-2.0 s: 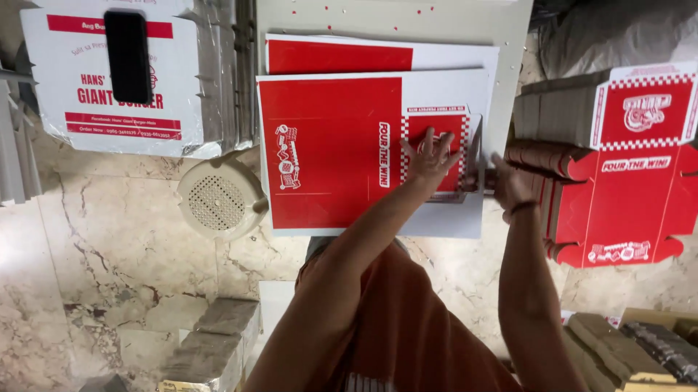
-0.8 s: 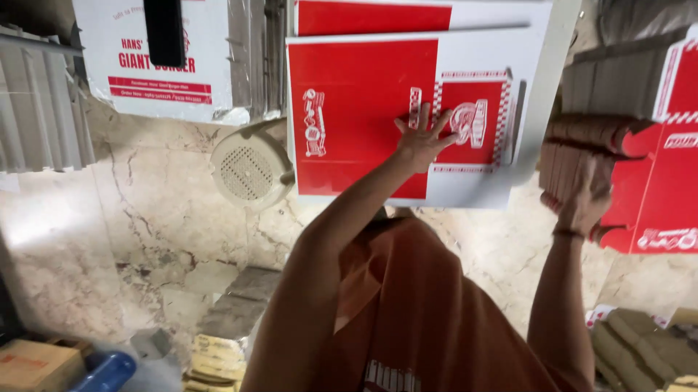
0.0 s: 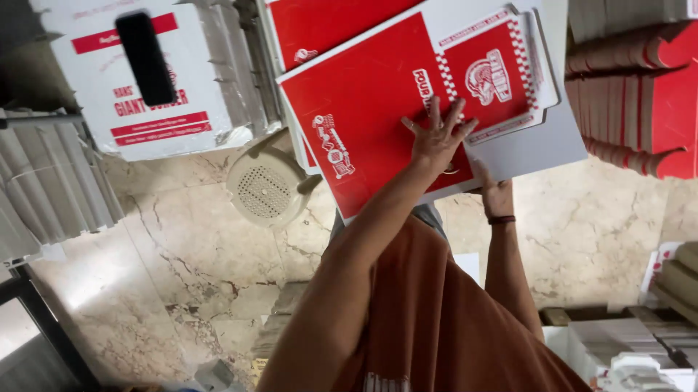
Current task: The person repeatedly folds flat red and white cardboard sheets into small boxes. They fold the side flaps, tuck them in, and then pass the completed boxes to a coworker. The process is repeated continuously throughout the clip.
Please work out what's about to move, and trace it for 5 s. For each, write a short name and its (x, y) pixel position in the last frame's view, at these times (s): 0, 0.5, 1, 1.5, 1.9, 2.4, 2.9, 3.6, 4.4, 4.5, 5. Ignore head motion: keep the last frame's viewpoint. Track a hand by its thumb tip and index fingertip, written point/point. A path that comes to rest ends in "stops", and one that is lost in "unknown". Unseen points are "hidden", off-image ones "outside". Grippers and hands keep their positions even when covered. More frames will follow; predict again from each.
bunch of red and white die-cut box blanks: (417, 107) (408, 89) (409, 96) (420, 85) (427, 87) (425, 99) (432, 97) (404, 120) (406, 102) (404, 102) (417, 98)
bunch of red and white cardboard offcut frames: (428, 107) (419, 89) (419, 93) (429, 85) (440, 86) (435, 97) (443, 96) (396, 115) (400, 99) (397, 99) (412, 90)
left hand: (444, 152)/(471, 120) (424, 160)/(439, 110) (383, 167)/(397, 132) (384, 181)/(398, 134) (372, 164)/(394, 128) (345, 146)/(379, 104) (336, 125)/(311, 88) (445, 192)/(446, 194) (499, 152)/(503, 101) (500, 156)/(509, 98) (514, 142)/(520, 99)
right hand: (477, 155)/(481, 149) (456, 143)/(460, 142) (449, 161)/(443, 165) (407, 186)/(412, 178) (412, 183)/(409, 182) (394, 220)/(383, 209) (426, 186)/(420, 189) (517, 49)/outside (532, 138)/(509, 144) (519, 145)/(502, 153) (520, 155)/(519, 184)

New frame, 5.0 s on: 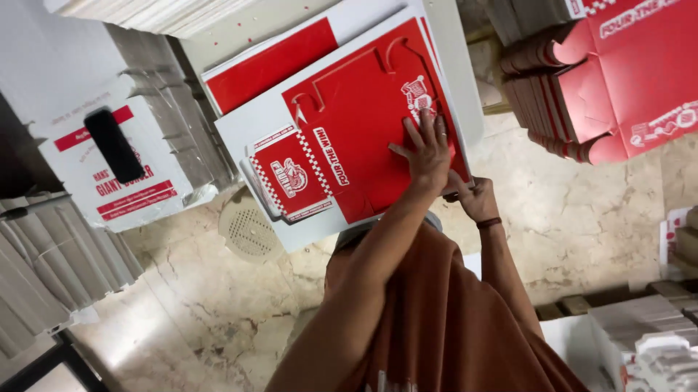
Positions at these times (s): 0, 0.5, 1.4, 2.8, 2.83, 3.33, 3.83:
bunch of red and white cardboard offcut frames: (344, 136) (348, 137) (347, 149) (338, 150) (340, 150) stops
left hand: (448, 165)/(443, 127) (429, 174)/(443, 139) (356, 205)/(355, 163) (286, 203)/(259, 186) (295, 219)/(270, 199) (324, 241)/(327, 221) (319, 241)/(307, 217)
right hand: (446, 180)/(453, 205) (447, 163)/(455, 178) (378, 206)/(377, 213) (397, 216)/(413, 213) (415, 206)/(429, 206) (443, 206)/(420, 163) (461, 171)/(435, 158)

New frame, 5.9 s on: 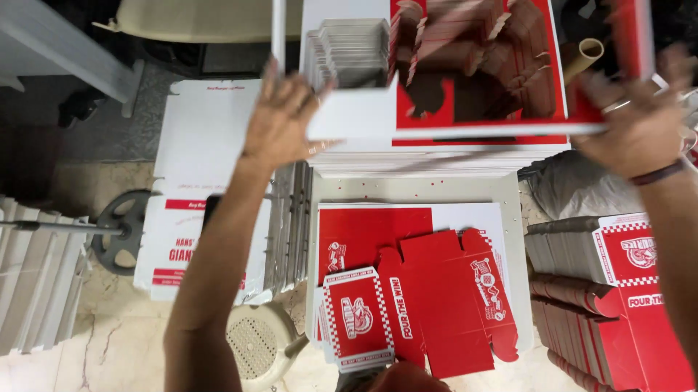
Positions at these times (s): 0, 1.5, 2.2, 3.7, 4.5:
bunch of red and white die-cut box blanks: (420, 303) (420, 303) (409, 314) (654, 290) (648, 330)
bunch of red and white cardboard offcut frames: (458, 54) (432, 126) stops
left hand: (346, 146)/(333, 81) (299, 219)/(265, 202) (307, 308)/(302, 291) (603, 220)/(600, 203) (456, 267)/(448, 246)
right hand: (560, 126)/(576, 77) (555, 210)/(565, 204) (476, 319)/(484, 310) (678, 375)/(689, 388) (550, 334)/(544, 325)

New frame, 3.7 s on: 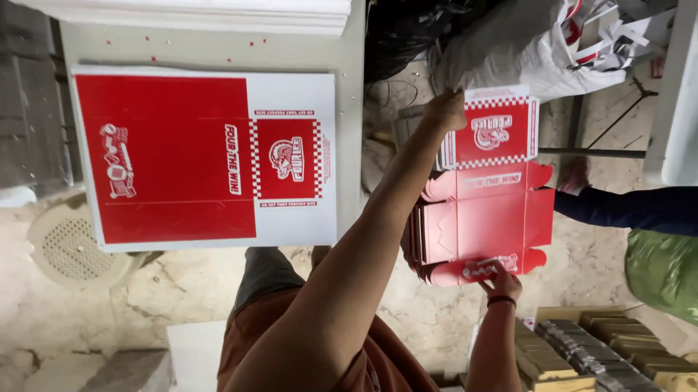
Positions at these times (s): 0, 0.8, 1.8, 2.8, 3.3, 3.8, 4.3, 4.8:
bunch of red and white die-cut box blanks: (487, 191) (416, 239) stops
bunch of red and white printed cardboard sheets: (209, 158) (209, 158) (207, 171) (193, 177) (209, 203) (172, 239) (82, 187) (130, 206)
left hand: (461, 113)/(465, 92) (262, 172)/(241, 146) (113, 233)/(98, 205) (84, 226)/(82, 206) (113, 254)/(110, 239) (34, 310)/(25, 278) outside outside
right hand: (497, 260)/(502, 269) (379, 238)/(377, 229) (320, 216)/(355, 208) (305, 231)/(320, 222) (293, 262)/(303, 263) (348, 275)/(363, 242) (343, 136)/(350, 152) (325, 277)/(336, 255)

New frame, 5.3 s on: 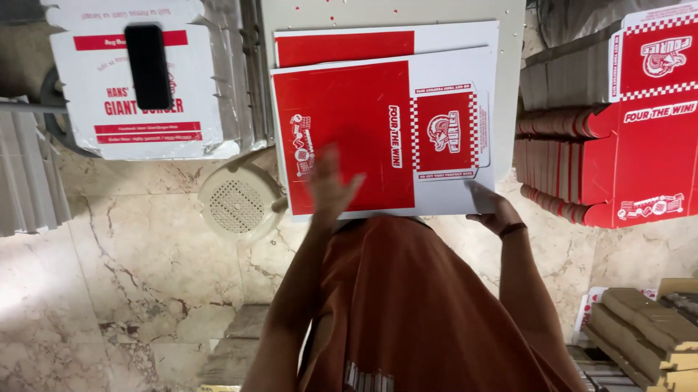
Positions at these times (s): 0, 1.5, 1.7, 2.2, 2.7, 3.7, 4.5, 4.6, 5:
bunch of red and white printed cardboard sheets: (387, 135) (387, 133) (386, 130) (396, 139) (403, 139) (412, 123) (419, 125) (419, 124) (415, 160)
left hand: (361, 176)/(331, 150) (430, 147)/(449, 122) (394, 180)/(429, 152) (415, 171)/(443, 155) (408, 175)/(427, 157) (346, 196)/(380, 168) (348, 132)/(358, 110) (337, 108)/(337, 75) (328, 218)/(325, 211)
right hand: (480, 184)/(474, 184) (550, 117)/(551, 125) (475, 194)/(465, 204) (425, 191)/(431, 189) (430, 197)/(429, 202) (349, 212)/(352, 216) (344, 219)/(345, 232) (352, 219)/(358, 227) (448, 232)/(449, 230)

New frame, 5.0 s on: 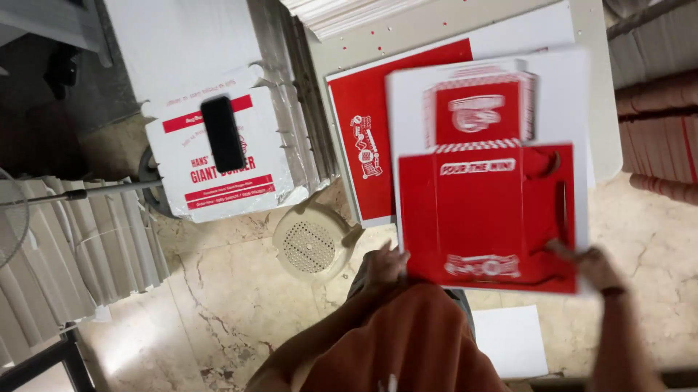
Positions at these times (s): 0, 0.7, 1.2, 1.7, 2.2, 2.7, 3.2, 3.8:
bunch of red and white printed cardboard sheets: (491, 174) (451, 157) (465, 148) (468, 144) (465, 137) (465, 146) stops
left hand: (406, 251)/(399, 243) (526, 263)/(532, 232) (559, 203)/(567, 149) (562, 183)/(568, 148) (547, 181)/(576, 152) (468, 200)/(484, 161) (467, 214)/(475, 162) (437, 189)/(450, 177)
right hand: (548, 248)/(548, 246) (546, 235)/(521, 236) (575, 196)/(561, 205) (578, 189)/(573, 191) (567, 191)/(575, 218) (552, 204)/(532, 212) (475, 212)/(474, 214) (468, 214)/(465, 226)

